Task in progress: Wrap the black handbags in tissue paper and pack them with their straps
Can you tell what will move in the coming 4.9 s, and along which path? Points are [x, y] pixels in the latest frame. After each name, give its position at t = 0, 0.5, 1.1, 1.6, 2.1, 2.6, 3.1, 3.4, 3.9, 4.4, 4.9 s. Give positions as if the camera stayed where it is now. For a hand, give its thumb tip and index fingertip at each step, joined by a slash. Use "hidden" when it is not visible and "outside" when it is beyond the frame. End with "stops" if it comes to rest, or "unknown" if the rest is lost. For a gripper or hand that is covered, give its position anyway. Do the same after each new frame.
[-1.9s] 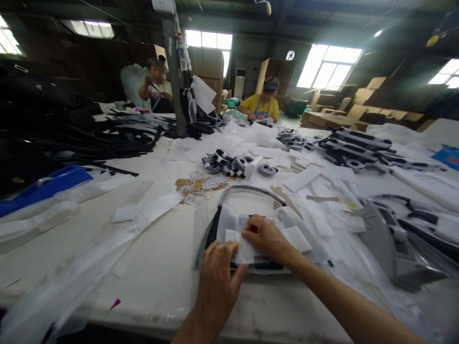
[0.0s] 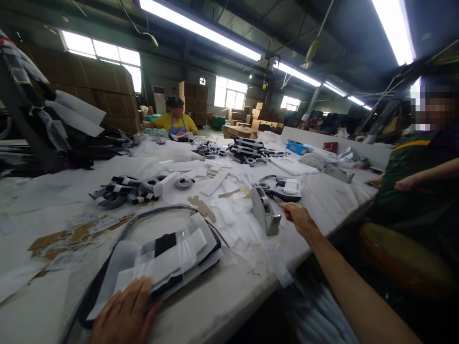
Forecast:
black handbag wrapped in tissue: [158, 263] [141, 272] [131, 270] [123, 279] [129, 292] [136, 286] [136, 291] [135, 291] [133, 293] outside outside
long clear tape strip: [278, 204] [254, 229] [134, 278] [143, 306] stops
brown hang tag with string: hidden hidden hidden hidden [31, 256] [31, 256] [35, 248] [33, 249] [51, 247] outside hidden
left hand: [151, 305]/[153, 283] [151, 302]/[152, 283] [153, 300]/[152, 282] [154, 303]/[152, 285] [50, 270]/[62, 267] [77, 257]/[83, 258] [67, 252]/[59, 249] [63, 251]/[55, 252] [90, 231]/[86, 230] outside [27, 238]/[27, 243]
right hand: [278, 207]/[281, 211] [250, 225]/[255, 230] [141, 283]/[142, 264] [138, 257]/[145, 242] [147, 284]/[147, 264] [146, 283]/[146, 263] [142, 283]/[143, 262] [142, 283]/[142, 263] [141, 283]/[142, 263] [129, 246]/[135, 240] outside/[2, 274]

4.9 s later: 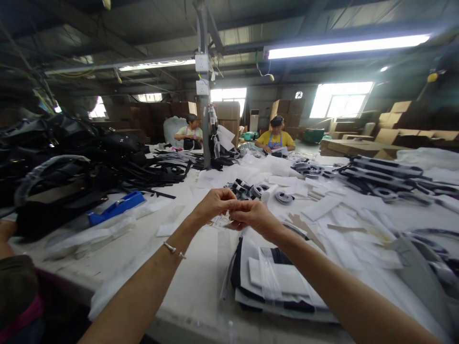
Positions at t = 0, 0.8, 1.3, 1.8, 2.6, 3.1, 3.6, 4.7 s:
black handbag wrapped in tissue: [280, 275] [280, 275] [280, 275] [280, 275] [280, 275] [280, 275] [280, 275] [265, 257]
brown hang tag with string: [233, 224] [240, 253] [247, 261] [248, 260] [253, 260] [252, 255] [245, 235] [247, 222]
left hand: [241, 201]/[234, 203] [247, 242]/[246, 233] [253, 254]/[247, 244] [252, 253]/[248, 247] [257, 255]/[253, 250] [256, 256]/[252, 252] [256, 252]/[252, 250] [237, 232]/[239, 237]
right hand: [228, 214]/[229, 214] [262, 213]/[262, 215] [251, 255]/[251, 253] [264, 273]/[258, 263] [260, 256]/[259, 256] [269, 282]/[269, 284] [270, 233]/[265, 238] [246, 237]/[249, 240]

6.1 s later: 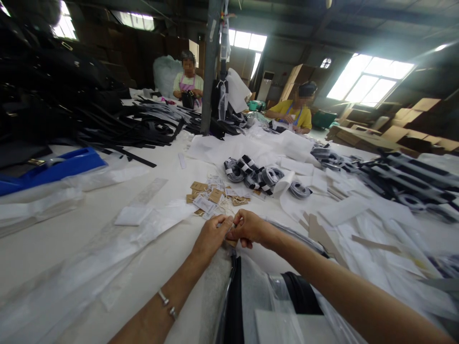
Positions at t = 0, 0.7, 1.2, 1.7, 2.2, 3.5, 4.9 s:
black handbag wrapped in tissue: [287, 308] [284, 308] [287, 309] [280, 301] [278, 303] [286, 296] [275, 304]
brown hang tag with string: [231, 243] [230, 243] [230, 235] [228, 236] [221, 242] hidden hidden
coiled strap in plastic wrap: [301, 190] [301, 190] [301, 190] [301, 190] [301, 190] [304, 189] [256, 246]
left hand: [234, 216]/[236, 225] [233, 234]/[231, 237] [223, 238]/[219, 240] [218, 237]/[217, 238] [213, 242]/[210, 243] [242, 255]/[233, 261] [249, 229]/[254, 228]
right hand: [225, 238]/[234, 222] [233, 230]/[239, 230] [245, 230]/[232, 224] [260, 226]/[258, 226] [231, 240]/[232, 239] [305, 197]/[301, 189] [261, 234]/[255, 221]

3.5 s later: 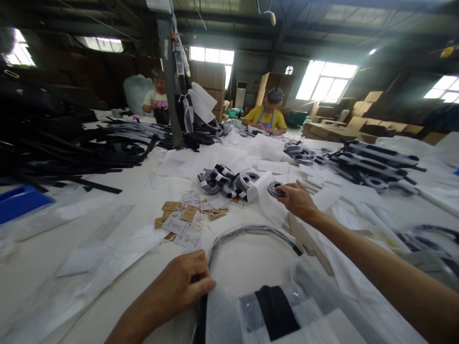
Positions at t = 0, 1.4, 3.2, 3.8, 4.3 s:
black handbag wrapped in tissue: [269, 317] [263, 333] [272, 239] [260, 326] outside
coiled strap in plastic wrap: [278, 190] [234, 265] [223, 261] [233, 269] [235, 274]
small white paper strip: [153, 180] [153, 180] [154, 176] [208, 199] [266, 250]
left hand: [212, 282]/[203, 293] [223, 247]/[230, 244] [171, 180]/[166, 177] [195, 206]/[198, 200] [230, 253]/[229, 233]
right hand: [280, 198]/[275, 190] [239, 248]/[233, 234] [239, 253]/[239, 251] [236, 250]/[233, 227] [248, 261]/[248, 262]

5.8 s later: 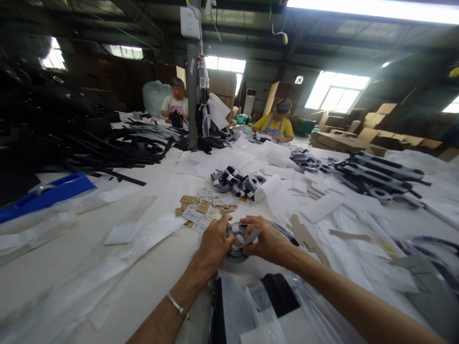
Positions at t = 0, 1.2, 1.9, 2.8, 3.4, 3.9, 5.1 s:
black handbag wrapped in tissue: [269, 311] [264, 308] [266, 307] [277, 310] [278, 312] [280, 315] [277, 313]
coiled strap in plastic wrap: [238, 243] [238, 247] [238, 252] [243, 259] [247, 263] [241, 254] [241, 250]
small white paper strip: [248, 237] [227, 231] [238, 239] [246, 238] [247, 242] [237, 233] [241, 238]
left hand: [227, 235]/[232, 219] [228, 221]/[227, 222] [237, 227]/[231, 232] [243, 231]/[241, 236] [244, 244]/[242, 239] [239, 237]/[235, 231] [240, 235]/[235, 229]
right hand: [245, 251]/[241, 238] [243, 235]/[235, 234] [241, 237]/[232, 237] [245, 242]/[249, 237] [243, 238]/[244, 235] [241, 246]/[238, 243] [237, 230]/[239, 227]

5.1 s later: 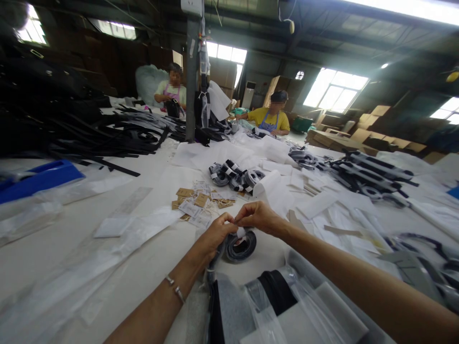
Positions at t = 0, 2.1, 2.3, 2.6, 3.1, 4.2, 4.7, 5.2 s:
black handbag wrapped in tissue: [276, 307] hidden hidden [290, 321] [267, 329] [279, 301] [275, 308] [270, 314]
coiled strap in plastic wrap: [240, 245] hidden hidden [248, 236] [251, 234] [240, 237] stops
small white paper strip: [240, 232] hidden hidden [245, 224] [249, 228] hidden hidden [240, 225]
short clear tape piece: hidden outside outside outside [251, 226] hidden hidden hidden
right hand: [237, 225]/[239, 222] outside outside outside [247, 232]/[253, 216] [234, 227]/[230, 220] [314, 264]/[310, 250] outside

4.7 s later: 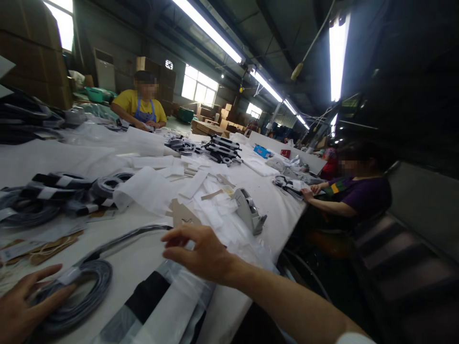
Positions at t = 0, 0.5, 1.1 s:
black handbag wrapped in tissue: [156, 321] [152, 333] [144, 311]
right hand: [162, 256]/[161, 244] [223, 332]/[215, 334] [190, 285]/[183, 308]

